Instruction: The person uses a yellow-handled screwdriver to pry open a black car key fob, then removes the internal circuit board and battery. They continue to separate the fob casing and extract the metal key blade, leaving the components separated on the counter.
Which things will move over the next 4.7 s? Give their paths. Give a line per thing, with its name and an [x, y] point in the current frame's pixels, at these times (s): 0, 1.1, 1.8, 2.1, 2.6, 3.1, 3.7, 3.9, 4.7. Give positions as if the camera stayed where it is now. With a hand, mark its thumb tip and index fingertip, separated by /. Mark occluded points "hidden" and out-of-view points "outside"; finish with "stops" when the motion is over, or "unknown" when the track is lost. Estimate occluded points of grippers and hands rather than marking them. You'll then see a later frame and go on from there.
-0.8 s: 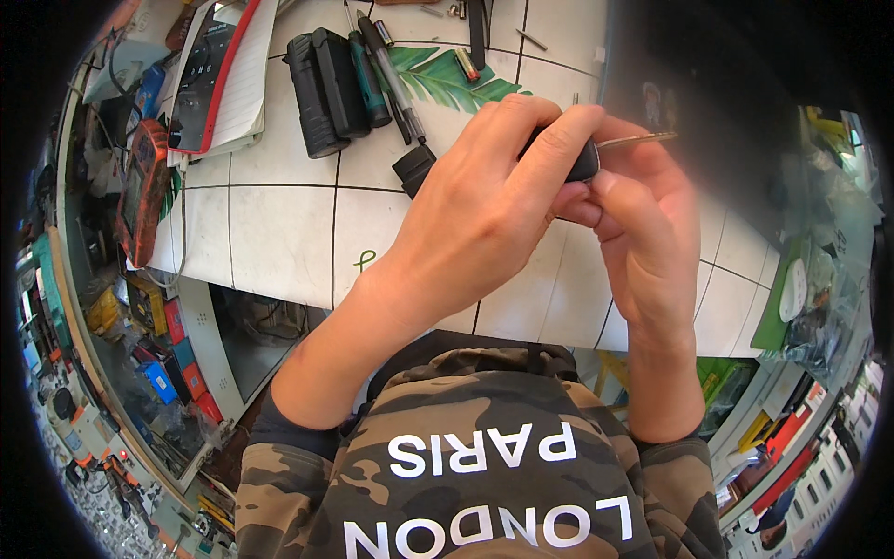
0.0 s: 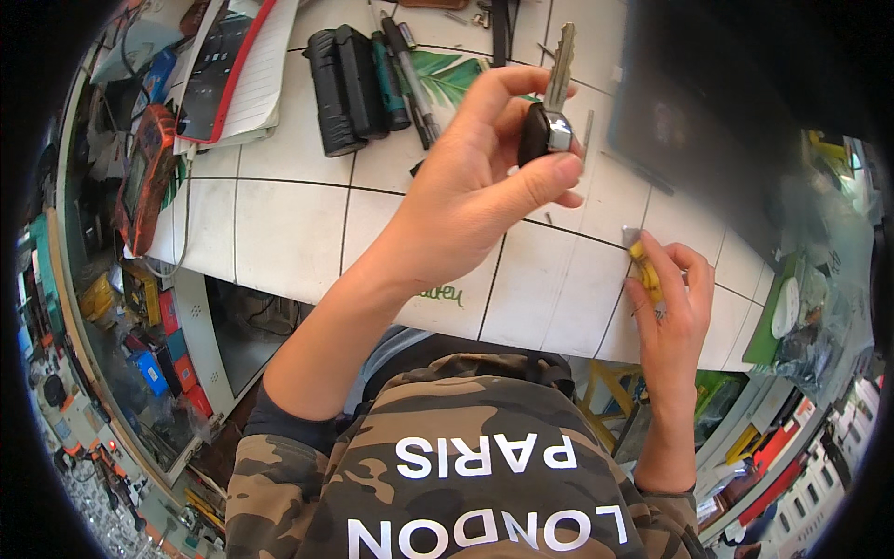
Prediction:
black car key fob with metal blade: [546, 133] [564, 172] [584, 182] [586, 199] [559, 147] [588, 172] [628, 206] [632, 199] [634, 191]
black fob casing half with silver button: hidden hidden hidden hidden hidden hidden hidden [618, 230] [598, 207]
yellow-handled screwdriver: [645, 268] [624, 249] [656, 257] [640, 261] [681, 216] [656, 254] [662, 262] stops
left hand: [576, 164]/[569, 98] [561, 203]/[570, 153] [553, 186]/[624, 124] [562, 203]/[630, 144] [614, 183]/[605, 148] [586, 108]/[625, 143] [640, 144]/[678, 165] [645, 156]/[672, 165] [609, 125]/[663, 152]
right hand: [641, 283]/[650, 242] [607, 233]/[618, 205] [623, 244]/[635, 216] [606, 247]/[624, 219] [649, 232]/[666, 184] [639, 258]/[659, 209] [644, 215]/[648, 177] [657, 200]/[651, 165] [669, 196]/[657, 164]

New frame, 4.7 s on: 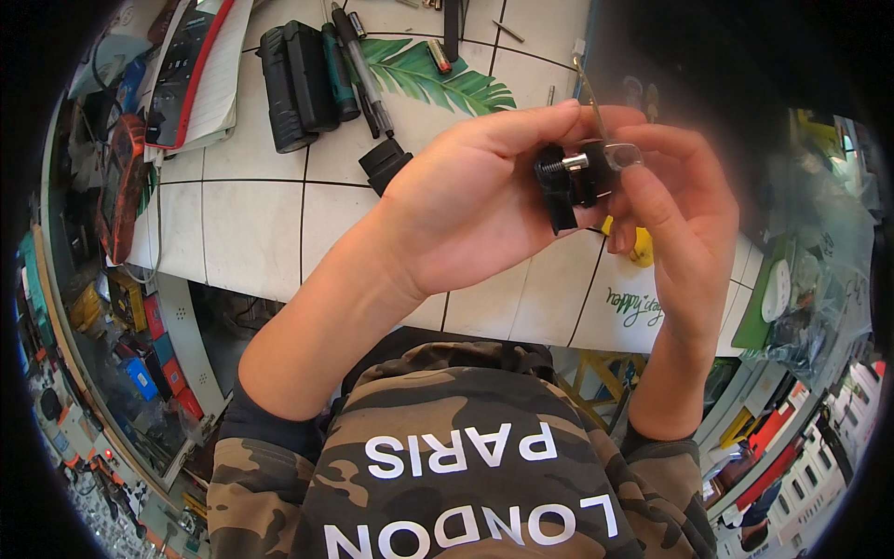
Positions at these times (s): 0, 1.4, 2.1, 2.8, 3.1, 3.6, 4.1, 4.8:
black car key fob with metal blade: [598, 168] [616, 198] [603, 211] [597, 211] [598, 212] [612, 212] stops
black fob casing half with silver button: [557, 186] [511, 206] [503, 218] [505, 217] [506, 219] [519, 217] [514, 217] [523, 216]
left hand: [565, 97]/[629, 123] [451, 64]/[591, 124] [444, 70]/[584, 133] [448, 74]/[583, 134] [449, 73]/[581, 137] [436, 87]/[588, 138] [433, 86]/[591, 132] [436, 90]/[583, 151]
right hand: [638, 171]/[625, 138] [645, 191]/[621, 161] [640, 195]/[605, 174] [640, 198]/[604, 177] [646, 199]/[604, 178] [651, 204]/[618, 180] stops

